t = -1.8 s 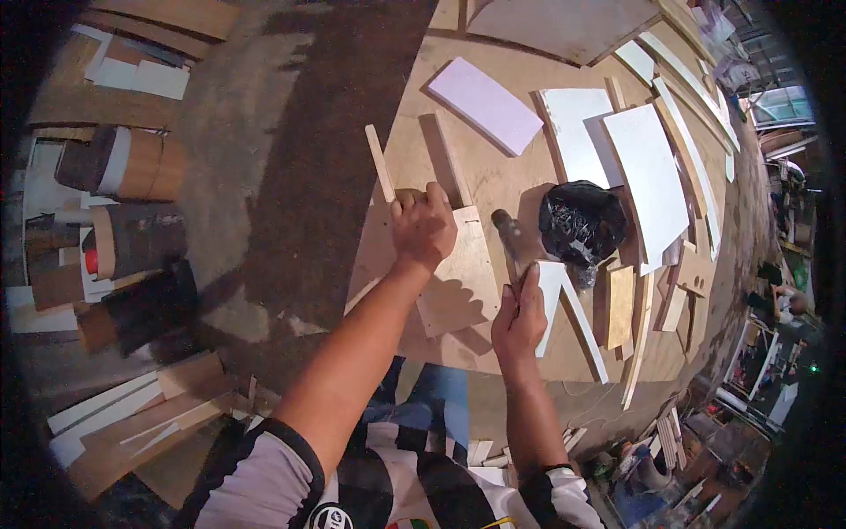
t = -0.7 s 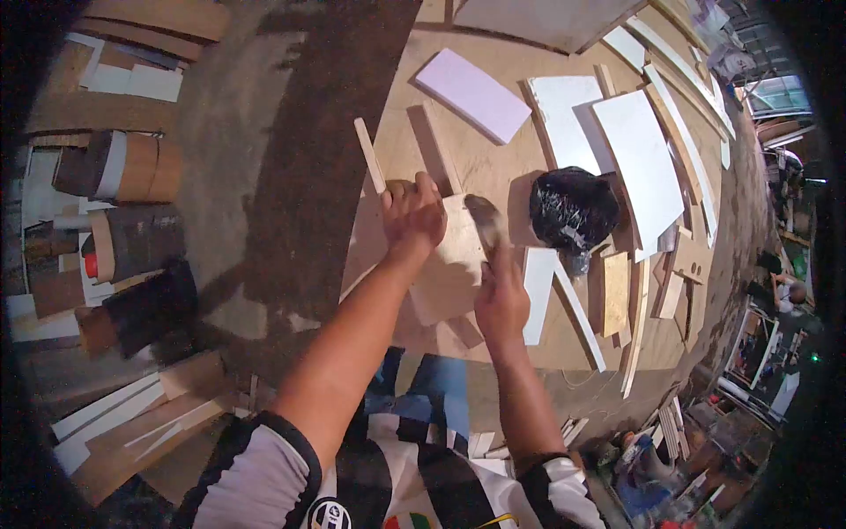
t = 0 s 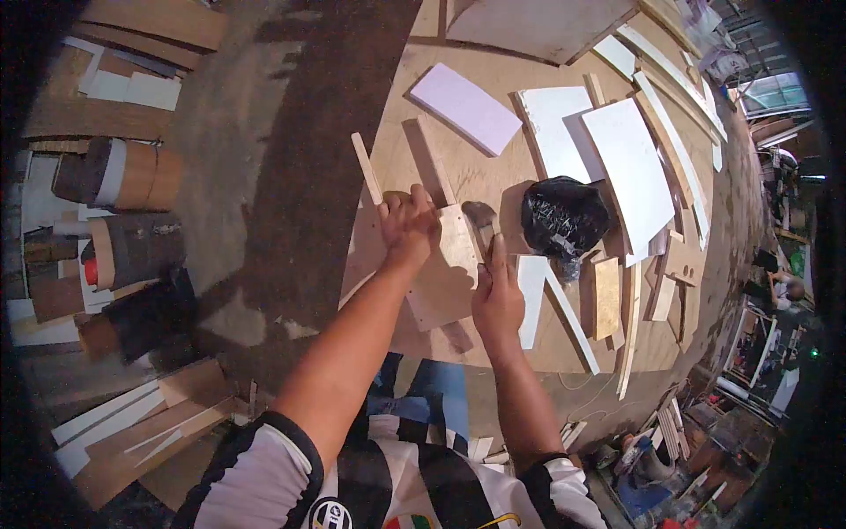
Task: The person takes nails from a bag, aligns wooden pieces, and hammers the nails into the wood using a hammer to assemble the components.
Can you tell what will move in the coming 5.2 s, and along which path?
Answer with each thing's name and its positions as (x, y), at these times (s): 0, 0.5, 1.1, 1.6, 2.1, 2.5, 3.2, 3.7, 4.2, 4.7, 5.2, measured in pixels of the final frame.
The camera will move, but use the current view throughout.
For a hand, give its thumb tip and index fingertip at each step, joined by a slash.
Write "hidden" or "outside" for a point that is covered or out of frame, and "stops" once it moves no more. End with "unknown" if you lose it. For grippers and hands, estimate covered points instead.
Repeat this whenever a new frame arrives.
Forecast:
hammer with wooden handle: (485, 241) (546, 287) (532, 299) stops
wooden assembly of two rails and a panel: (438, 264) (436, 259) (422, 253) (387, 309) (350, 354) (341, 343) (395, 263) (399, 250) (414, 229) stops
left hand: (427, 203)/(419, 199) (410, 255)/(376, 234) (400, 281)/(381, 275) (386, 338)/(419, 329) (323, 364)/(357, 362) (298, 341)/(327, 338) (337, 261)/(337, 258) (391, 278)/(356, 252) (394, 262)/(372, 250) (391, 257)/(371, 250) (391, 268)/(369, 257)
right hand: (481, 271)/(497, 235) (532, 284)/(531, 257) (476, 320)/(483, 288) (411, 403)/(396, 386) (401, 372)/(386, 343) (405, 340)/(395, 322) (413, 324)/(424, 318) (450, 304)/(459, 283) (444, 286)/(461, 262) stops

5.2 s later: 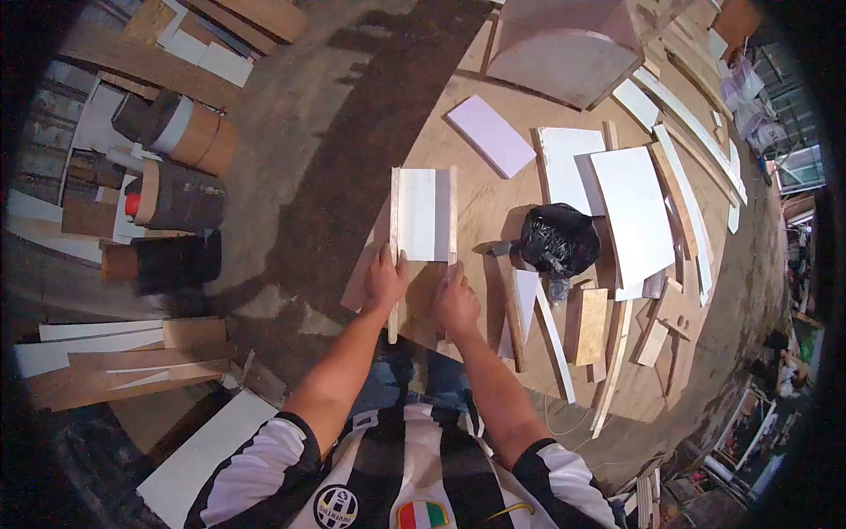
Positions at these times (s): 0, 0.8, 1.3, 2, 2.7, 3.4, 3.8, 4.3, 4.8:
wooden assembly of two rails and a panel: (424, 227) (428, 229) (427, 228) (441, 207) (438, 211) (457, 241) (433, 222) (429, 219) (432, 210)
left hand: (402, 252)/(386, 241) (401, 262)/(387, 251) (403, 282)/(388, 266) (408, 274)/(397, 255) (395, 278)/(403, 280) (409, 278)/(407, 265) (407, 284)/(394, 263) (406, 281)/(393, 259) (409, 276)/(393, 253)
right hand: (443, 281)/(460, 263) (443, 289)/(460, 271) (441, 289)/(461, 270) (447, 295)/(464, 281) (447, 307)/(460, 292) (443, 333)/(466, 304) (404, 326)/(418, 302) (452, 305)/(463, 289) (450, 294)/(465, 277)

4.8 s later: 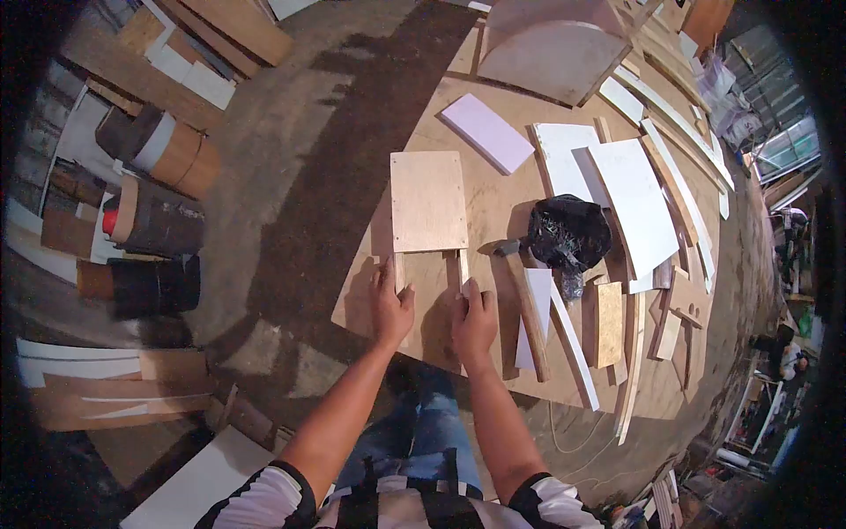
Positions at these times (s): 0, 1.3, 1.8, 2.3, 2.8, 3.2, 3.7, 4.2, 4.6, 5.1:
wooden assembly of two rails and a panel: (428, 214) (426, 190) (426, 187) (427, 185) (431, 189) (424, 191) stops
pink rectangular board: (486, 132) (486, 132) (486, 132) (486, 132) (483, 126) (479, 151) (493, 190) stops
left hand: (408, 285)/(389, 259) (433, 227)/(412, 200) (457, 244)/(441, 213) (504, 217)/(500, 199) (432, 162)/(430, 158) (481, 186)/(474, 189) (498, 210)/(491, 218) (545, 274)/(529, 282) (621, 336)/(608, 337) (634, 373)/(626, 368)
right hand: (456, 302)/(472, 281) (467, 267)/(472, 247) (470, 271)/(476, 245) (506, 250)/(524, 226) (489, 164)/(510, 135) (494, 199)/(497, 197) (543, 283)/(558, 270) (600, 307)/(613, 292) (627, 338)/(637, 323) (652, 376)/(666, 357)

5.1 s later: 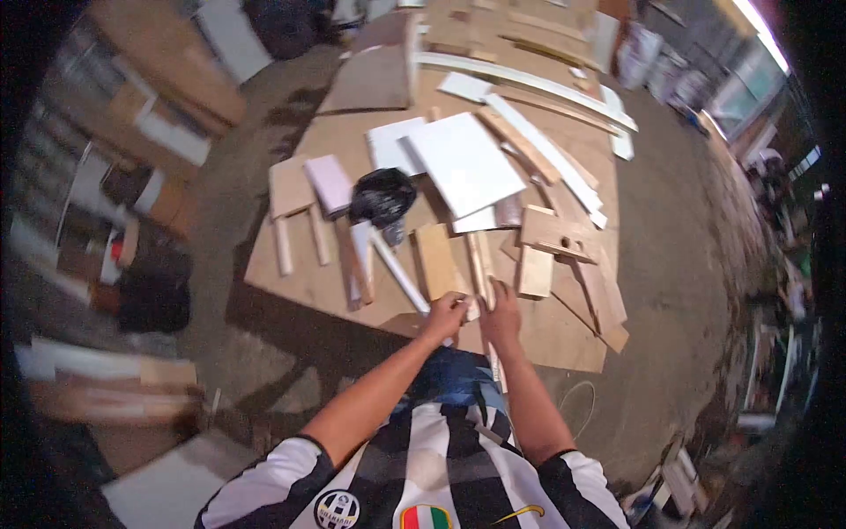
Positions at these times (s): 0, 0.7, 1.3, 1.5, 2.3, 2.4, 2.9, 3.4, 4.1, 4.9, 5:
large white panel: (464, 163) (464, 163) (464, 163) (464, 163) (461, 159) (463, 160) (547, 178) (554, 169) stops
wide wooden plank: (518, 144) (518, 144) (528, 140) (532, 139) (500, 120) stops
long white plank: (547, 148) (547, 148) (554, 135) (559, 134) (548, 128) stops
left hand: (468, 299)/(466, 299) (529, 208)/(517, 213) (542, 168)/(532, 168) (547, 180)/(533, 173) (459, 191)/(436, 189) (463, 187)/(444, 187) (509, 198)/(493, 181) (474, 190)/(456, 179) (473, 162)/(468, 148) (480, 156)/(471, 141) (480, 157)/(472, 143)
right hand: (482, 297)/(493, 277) (535, 218)/(545, 195) (568, 167)/(569, 151) (568, 167)/(575, 154) (505, 174)/(509, 177) (502, 176)/(505, 183) (588, 210)/(586, 211) (493, 202)/(494, 185) (464, 118)/(471, 98) (466, 103)/(477, 84) (467, 106)/(478, 85)

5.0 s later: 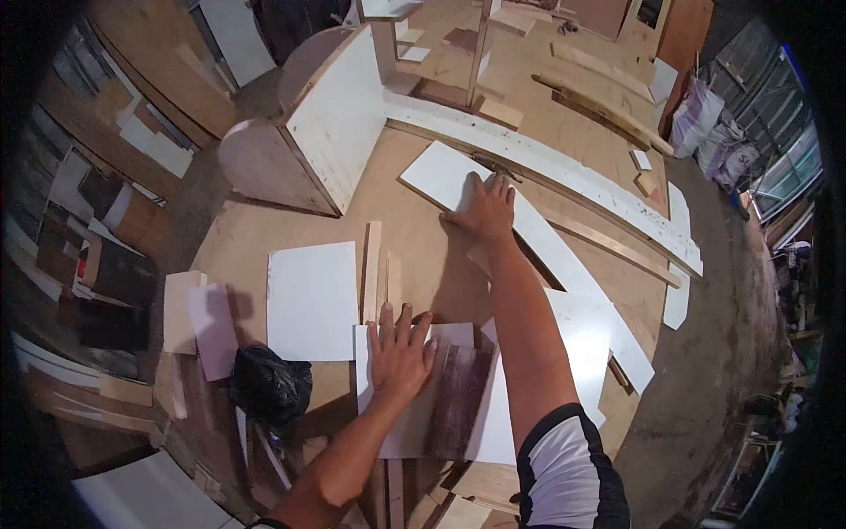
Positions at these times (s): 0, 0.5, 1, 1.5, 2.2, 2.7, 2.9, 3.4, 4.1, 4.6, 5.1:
small plywood panel with one white face: (447, 176) (419, 227) (355, 418) (308, 499) (226, 515) (190, 445) (191, 424) (198, 391) stops
left hand: (434, 344)/(426, 315) (426, 340)/(408, 311) (334, 401)/(339, 389) (260, 489)/(269, 476) (197, 514)/(197, 491) (172, 444)/(165, 421) (175, 421)/(169, 402) (190, 393)/(185, 375) (192, 388)/(188, 372) stops
right hand: (443, 221)/(474, 179) (423, 273)/(456, 219) (363, 488)/(368, 454) outside/(341, 510) outside/(241, 527) (194, 465)/(202, 451) (192, 441)/(200, 427) (195, 409)/(203, 391) (202, 402)/(217, 386) (202, 393)/(216, 382) (203, 389)/(213, 379)

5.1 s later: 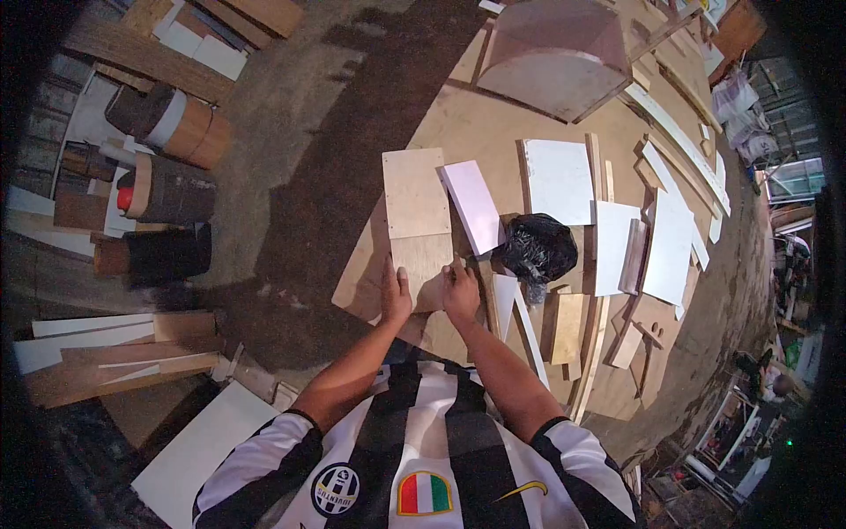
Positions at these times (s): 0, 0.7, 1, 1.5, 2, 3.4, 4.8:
wooden assembly of two rails and a panel: (416, 200) (416, 200) (416, 200) (416, 200) (418, 198) (414, 201) (379, 249)
pink rectangular board: (472, 206) (472, 206) (485, 191) (514, 176) (480, 182) stops
small plywood panel with one white face: (423, 271) (424, 273) (423, 273) (420, 274) (420, 273) (420, 274) (413, 315)
left hand: (402, 272)/(388, 257) (400, 258)/(384, 244) (400, 252)/(385, 237) (399, 252)/(382, 238) (401, 252)/(384, 236) (397, 253)/(388, 243) (378, 293)/(384, 285)
right hand: (446, 270)/(454, 258) (453, 250)/(461, 243) (466, 230)/(471, 226) (462, 247)/(472, 234) (446, 253)/(454, 244) (433, 268)/(453, 244) (440, 293)/(436, 291)

